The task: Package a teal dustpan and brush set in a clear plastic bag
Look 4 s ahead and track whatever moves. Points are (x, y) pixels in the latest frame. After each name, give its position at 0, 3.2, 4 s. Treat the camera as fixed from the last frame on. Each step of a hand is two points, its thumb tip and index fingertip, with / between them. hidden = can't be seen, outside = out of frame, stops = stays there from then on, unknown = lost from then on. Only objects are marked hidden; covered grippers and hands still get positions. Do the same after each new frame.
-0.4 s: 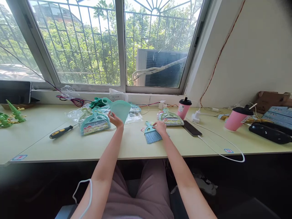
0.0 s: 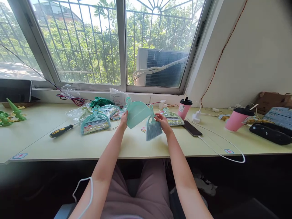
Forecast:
teal dustpan: (137, 113) (148, 122) (136, 113)
small teal hand brush: (153, 127) (148, 125) (138, 115)
left hand: (128, 108)/(129, 110) (146, 116)/(141, 121) (133, 112)/(131, 112)
right hand: (155, 116)/(154, 114) (152, 115)/(152, 115) (147, 122)/(148, 121)

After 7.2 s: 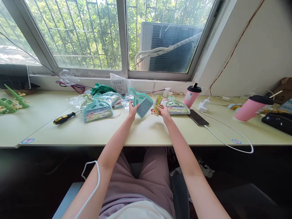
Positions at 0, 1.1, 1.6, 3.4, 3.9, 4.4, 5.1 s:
teal dustpan: (142, 102) (146, 103) (147, 104) (149, 104) (149, 104) (149, 104) (156, 102)
small teal hand brush: (143, 105) (147, 104) (148, 106) (149, 106) (149, 106) (150, 106) (156, 104)
colorful label card: (157, 105) (149, 108) (150, 109) (151, 108) (152, 108) (151, 108) (158, 105)
left hand: (139, 104)/(135, 102) (144, 105)/(138, 103) (147, 108)/(141, 103) (147, 109)/(143, 102) (147, 109)/(143, 101) (147, 109)/(143, 100) (131, 109)/(134, 102)
right hand: (155, 106)/(158, 106) (150, 109)/(152, 112) (152, 110)/(152, 113) (154, 108)/(156, 107) (155, 109)/(156, 108) (154, 107)/(156, 106) (159, 106)/(163, 105)

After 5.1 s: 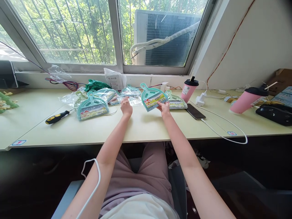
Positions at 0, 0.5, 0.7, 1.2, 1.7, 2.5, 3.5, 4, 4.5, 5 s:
teal dustpan: (152, 97) (147, 104) (144, 108) (143, 108) (145, 104) (148, 98) (135, 110) (134, 113) (146, 96) (148, 97)
small teal hand brush: (153, 99) (148, 105) (145, 108) (144, 109) (147, 105) (149, 100) (138, 110) (137, 114) (147, 98) (149, 99)
colorful label card: (155, 100) (151, 105) (148, 108) (147, 108) (149, 105) (152, 102) (143, 111) (142, 114) (149, 100) (151, 101)
clear plastic bag: (130, 100) (130, 100) (127, 98) (125, 95) (128, 91) (137, 82) (126, 111) (135, 100) (143, 90) (148, 93)
left hand: (128, 106)/(130, 98) (129, 108)/(122, 100) (125, 104)/(123, 102) (120, 99)/(119, 100) (128, 99)/(121, 88) (140, 103)/(136, 92) (130, 108)/(131, 106) unknown
right hand: (156, 101)/(160, 100) (153, 106)/(155, 103) (150, 108)/(152, 105) (149, 108)/(151, 105) (150, 106)/(152, 103) (153, 101)/(156, 99) (145, 110)/(144, 107) (144, 112)/(142, 109) (151, 101)/(153, 99) (153, 101)/(155, 100)

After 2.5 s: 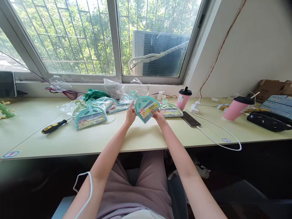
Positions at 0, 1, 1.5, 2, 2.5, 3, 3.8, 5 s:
teal dustpan: (146, 107) (133, 118) (132, 121) (143, 105) (146, 106) (147, 106) (157, 102) (139, 114)
small teal hand brush: (146, 109) (136, 119) (135, 122) (144, 107) (147, 107) (148, 108) (157, 105) (141, 115)
colorful label card: (149, 110) (141, 120) (140, 122) (146, 109) (148, 109) (149, 110) (157, 107) (145, 118)
clear plastic bag: (135, 95) (124, 121) (133, 111) (140, 102) (145, 104) (149, 107) (159, 104) (143, 114)
left hand: (138, 111)/(134, 101) (128, 116)/(129, 115) unknown
right hand: (150, 110)/(153, 108) (143, 118)/(142, 115) (142, 120)/(140, 117) (148, 110)/(150, 108) (150, 110)/(153, 108) (155, 108)/(156, 107) (165, 104)/(165, 102) (147, 109)/(148, 108)

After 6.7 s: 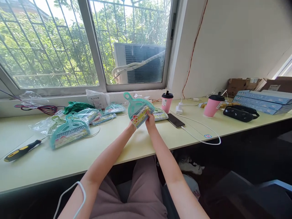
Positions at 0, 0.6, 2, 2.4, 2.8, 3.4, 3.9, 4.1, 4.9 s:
teal dustpan: (139, 109) (149, 109) (142, 112) (140, 111) (141, 111) (138, 111) stops
small teal hand brush: (140, 112) (149, 111) (143, 113) (141, 113) (142, 112) (139, 112) stops
colorful label card: (141, 116) (149, 113) (143, 115) (142, 115) (143, 115) (141, 114) (142, 117) stops
clear plastic bag: (141, 111) (149, 110) (143, 114) (142, 115) stops
right hand: (146, 110)/(147, 109) (156, 111)/(156, 110) (149, 111)/(149, 111) (148, 111)/(148, 109) (150, 111)/(149, 109) (144, 112)/(146, 109) (142, 117)/(146, 112) stops

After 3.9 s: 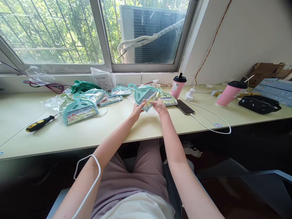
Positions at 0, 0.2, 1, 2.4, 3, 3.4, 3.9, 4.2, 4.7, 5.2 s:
teal dustpan: (145, 96) (145, 96) (146, 96) (141, 95) (131, 97) (133, 99) (135, 102) (137, 100) (138, 101) (144, 96)
small teal hand brush: (146, 97) (146, 97) (147, 97) (142, 97) (133, 99) (134, 100) (135, 103) (138, 102) (139, 103) (144, 98)
colorful label card: (150, 100) (150, 100) (151, 100) (144, 99) (135, 100) (136, 102) (137, 105) (140, 105) (140, 106) (144, 101)
clear plastic bag: (147, 99) (147, 99) (148, 98) (142, 98) (133, 100) (134, 102) (136, 103) (138, 102) (139, 103) (144, 98)
left hand: (146, 103)/(144, 101) (147, 103)/(145, 101) (148, 104)/(146, 101) (139, 103)/(137, 99) (126, 103)/(127, 99) unknown
right hand: (150, 101)/(154, 96) (149, 102)/(153, 95) (151, 102)/(154, 95) (151, 99)/(153, 97) (149, 98)/(147, 95) (147, 96)/(146, 97) (146, 96)/(147, 97) (151, 96)/(150, 97) (148, 99)/(150, 95) (154, 98)/(154, 98)

